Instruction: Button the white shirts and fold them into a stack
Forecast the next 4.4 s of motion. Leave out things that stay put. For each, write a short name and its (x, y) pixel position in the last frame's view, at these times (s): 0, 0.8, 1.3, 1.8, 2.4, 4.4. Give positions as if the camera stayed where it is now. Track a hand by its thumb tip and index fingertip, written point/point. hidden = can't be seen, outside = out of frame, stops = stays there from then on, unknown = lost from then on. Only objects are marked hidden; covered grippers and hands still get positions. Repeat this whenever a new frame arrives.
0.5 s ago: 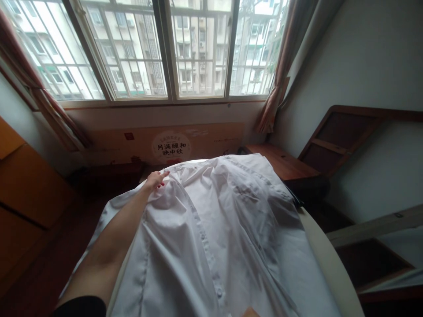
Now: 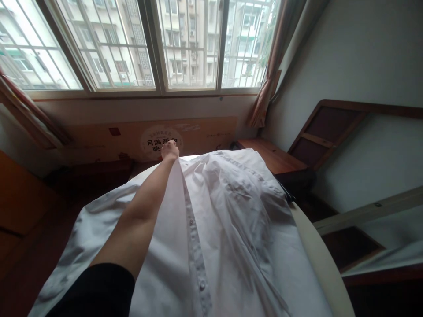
white long-sleeved button shirt: (195, 233) (202, 241) (204, 241) (203, 252) (194, 253) (196, 230)
left hand: (178, 148)/(176, 146) (189, 206)/(188, 193) (245, 244)/(249, 226) (240, 214)/(243, 212) (216, 187)/(215, 189) (185, 170)/(184, 168)

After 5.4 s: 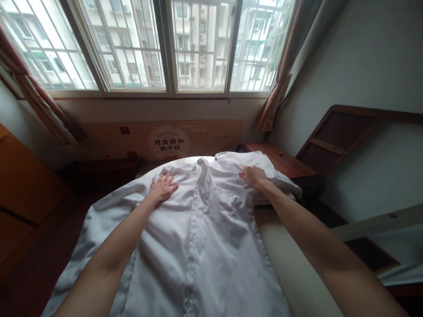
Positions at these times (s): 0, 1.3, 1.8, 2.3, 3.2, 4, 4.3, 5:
white long-sleeved button shirt: (195, 229) (194, 232) (193, 222) (192, 227) (197, 253) (193, 250) (195, 254) (195, 244)
left hand: (178, 186)/(174, 177) (184, 175)/(181, 172) (180, 154)/(177, 149) (187, 214)/(186, 206) (149, 234)/(144, 239) outside (176, 250)/(175, 235) (191, 211)/(191, 209)

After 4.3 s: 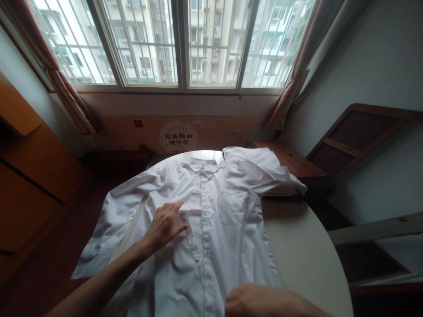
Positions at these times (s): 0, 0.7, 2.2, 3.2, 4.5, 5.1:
white long-sleeved button shirt: (202, 227) (202, 221) (202, 218) stops
left hand: (185, 224)/(184, 213) (199, 194)/(199, 193) (201, 169)/(201, 169) stops
right hand: outside (208, 193)/(208, 187) (210, 172)/(206, 170) (205, 170)/(202, 170) stops

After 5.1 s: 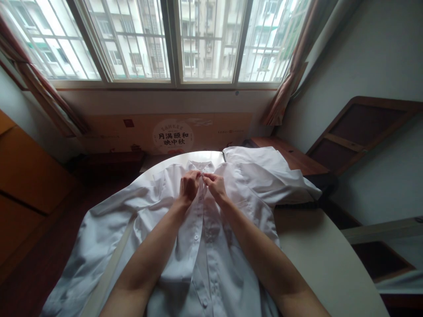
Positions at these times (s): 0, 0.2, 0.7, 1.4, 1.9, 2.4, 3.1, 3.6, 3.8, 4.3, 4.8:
white long-sleeved button shirt: (202, 233) (202, 233) (202, 233) (202, 232) (203, 239) (203, 252) (206, 253) (206, 246) stops
left hand: (200, 174)/(202, 174) (201, 175)/(203, 176) (204, 175)/(203, 176) (197, 177)/(198, 170) (203, 196)/(202, 186) (194, 240)/(196, 238) (203, 211)/(202, 214) (202, 200)/(202, 201) (201, 197)/(201, 199) stops
right hand: (204, 177)/(201, 175) (206, 176)/(201, 176) (205, 177)/(203, 177) (206, 176)/(206, 174) (209, 185)/(207, 179) (206, 216)/(206, 212) (216, 204)/(215, 200) (211, 199)/(209, 200) (208, 198)/(205, 198) (206, 200)/(202, 197) (204, 197)/(202, 199)

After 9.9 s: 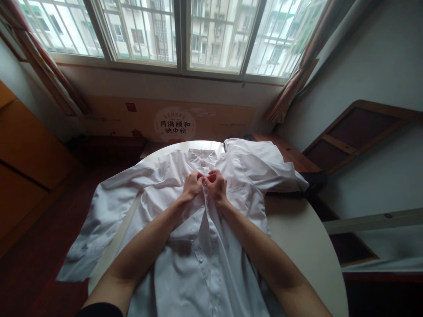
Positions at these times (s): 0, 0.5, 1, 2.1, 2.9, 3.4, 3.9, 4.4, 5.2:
white long-sleeved button shirt: (203, 224) (203, 224) (202, 224) (203, 224) (202, 224) (202, 224) (203, 233) (202, 236) (204, 234)
left hand: (204, 178)/(205, 181) (203, 178)/(204, 178) (203, 175)/(200, 175) (200, 176)/(199, 175) (203, 178)/(205, 177) (199, 180)/(203, 175) (198, 174)/(198, 170) (195, 227)/(192, 227) (206, 204)/(208, 204)
right hand: (205, 178)/(207, 174) (206, 179)/(208, 175) (206, 179)/(206, 179) (204, 176)/(204, 178) (204, 175)/(205, 178) (207, 198)/(207, 186) (211, 207)/(211, 200) (205, 210)/(205, 207) (215, 200)/(213, 205)

